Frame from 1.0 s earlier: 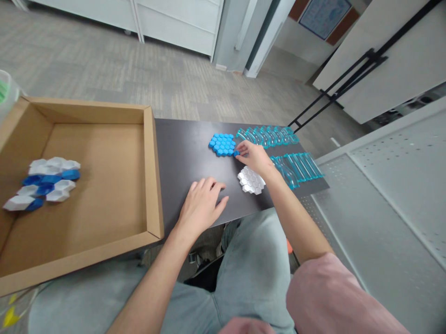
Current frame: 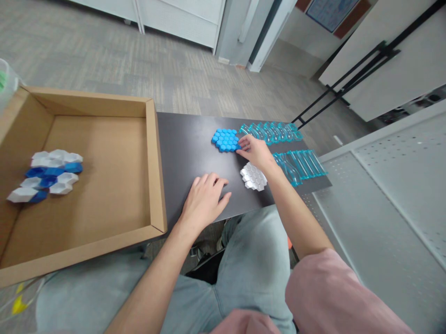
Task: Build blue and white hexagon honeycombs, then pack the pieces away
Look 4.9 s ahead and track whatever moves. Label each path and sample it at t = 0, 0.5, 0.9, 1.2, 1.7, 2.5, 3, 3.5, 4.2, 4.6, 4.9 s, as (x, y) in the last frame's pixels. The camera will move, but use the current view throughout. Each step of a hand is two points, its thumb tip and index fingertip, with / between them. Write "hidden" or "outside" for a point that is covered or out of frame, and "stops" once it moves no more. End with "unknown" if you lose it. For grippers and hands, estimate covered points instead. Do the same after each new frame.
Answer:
white hexagon piece: (68, 178) (68, 178) (68, 178) (67, 176) (65, 173) (69, 160) (233, 191) (230, 191) (233, 175) stops
right hand: (237, 152)/(238, 145) (238, 151)/(240, 141) (111, 188)/(98, 182) (61, 191)/(50, 189) (81, 179)/(69, 181) (70, 166)/(53, 164) (233, 194)/(236, 197) (269, 201)/(273, 210) stops

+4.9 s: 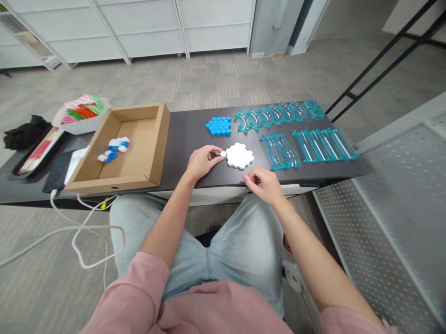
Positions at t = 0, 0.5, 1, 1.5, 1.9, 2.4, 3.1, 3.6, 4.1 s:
white hexagon piece: hidden hidden hidden hidden hidden (120, 139) (123, 140) (210, 165) (216, 163)
left hand: (222, 158)/(222, 152) (223, 158)/(223, 152) (222, 157)/(221, 148) (120, 138)/(121, 133) (122, 147)/(121, 141) (117, 144)/(119, 143) (127, 143)/(130, 139) (211, 166)/(211, 163) (215, 167)/(215, 163)

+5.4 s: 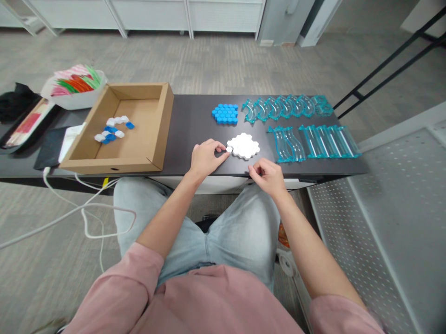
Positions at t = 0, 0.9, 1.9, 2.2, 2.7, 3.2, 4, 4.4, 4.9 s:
white hexagon piece: hidden hidden hidden hidden hidden (122, 114) (215, 146) (221, 146) (223, 146)
left hand: (227, 154)/(224, 152) (228, 154)/(225, 151) (225, 152)/(225, 151) (213, 147)/(214, 144) (113, 130)/(118, 123) (125, 118)/(125, 120) (213, 150)/(212, 147) (220, 150)/(220, 147) (220, 150)/(220, 147)

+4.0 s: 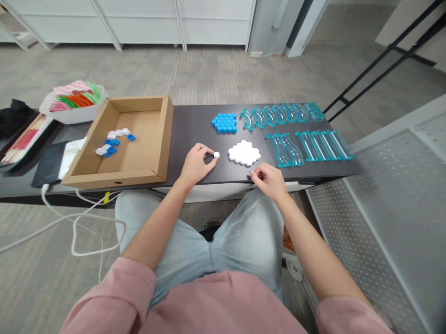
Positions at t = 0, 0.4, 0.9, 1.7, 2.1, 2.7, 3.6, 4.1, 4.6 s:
white hexagon piece: (217, 155) (222, 154) (224, 155) stops
blue hexagon piece: (131, 137) (131, 137) (131, 137) (131, 137) (131, 137) (131, 137) (131, 137) (131, 139) (142, 112)
right hand: (251, 172)/(258, 180) (251, 172)/(258, 180) (251, 173)/(257, 180) (251, 172)/(257, 180) (251, 172)/(257, 180) (251, 173)/(258, 181) (145, 150)/(145, 149) (133, 138)/(129, 141) (145, 116)/(137, 113)

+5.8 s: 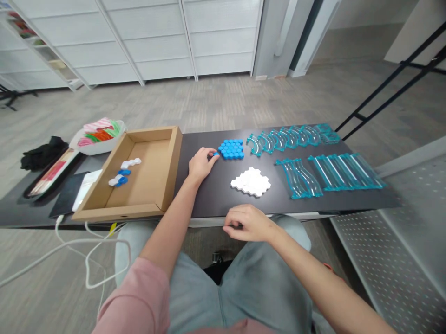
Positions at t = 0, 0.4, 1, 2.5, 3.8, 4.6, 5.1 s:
left hand: (216, 157)/(215, 154) (215, 157)/(214, 153) (215, 156)/(215, 153) (214, 156)/(215, 152) (215, 155)/(219, 149) (219, 174)/(221, 166) (226, 190)/(225, 191)
right hand: (225, 229)/(229, 233) (226, 227)/(231, 230) (226, 226)/(229, 230) (226, 224)/(230, 229) (225, 224)/(230, 228) (224, 223)/(230, 229) (183, 197)/(190, 203)

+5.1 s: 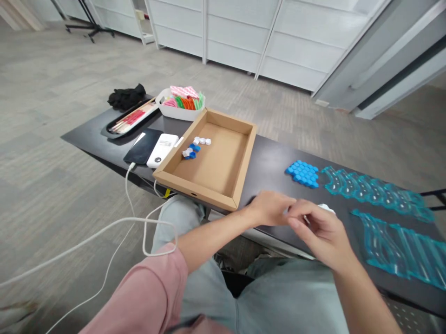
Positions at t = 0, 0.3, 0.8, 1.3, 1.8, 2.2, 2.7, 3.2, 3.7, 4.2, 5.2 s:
blue hexagon piece: hidden hidden hidden (259, 158) (266, 178) stops
blue hexagon piece: hidden hidden hidden (267, 158) (301, 168) (326, 175) (314, 167) (313, 170) stops
right hand: (287, 216)/(287, 225) (200, 164)/(199, 160) (193, 153)/(190, 154) (260, 159)/(255, 157) (276, 181)/(274, 179) (328, 177)/(322, 175) (319, 166)/(308, 165) (318, 169)/(308, 166) (321, 172)/(314, 169) stops

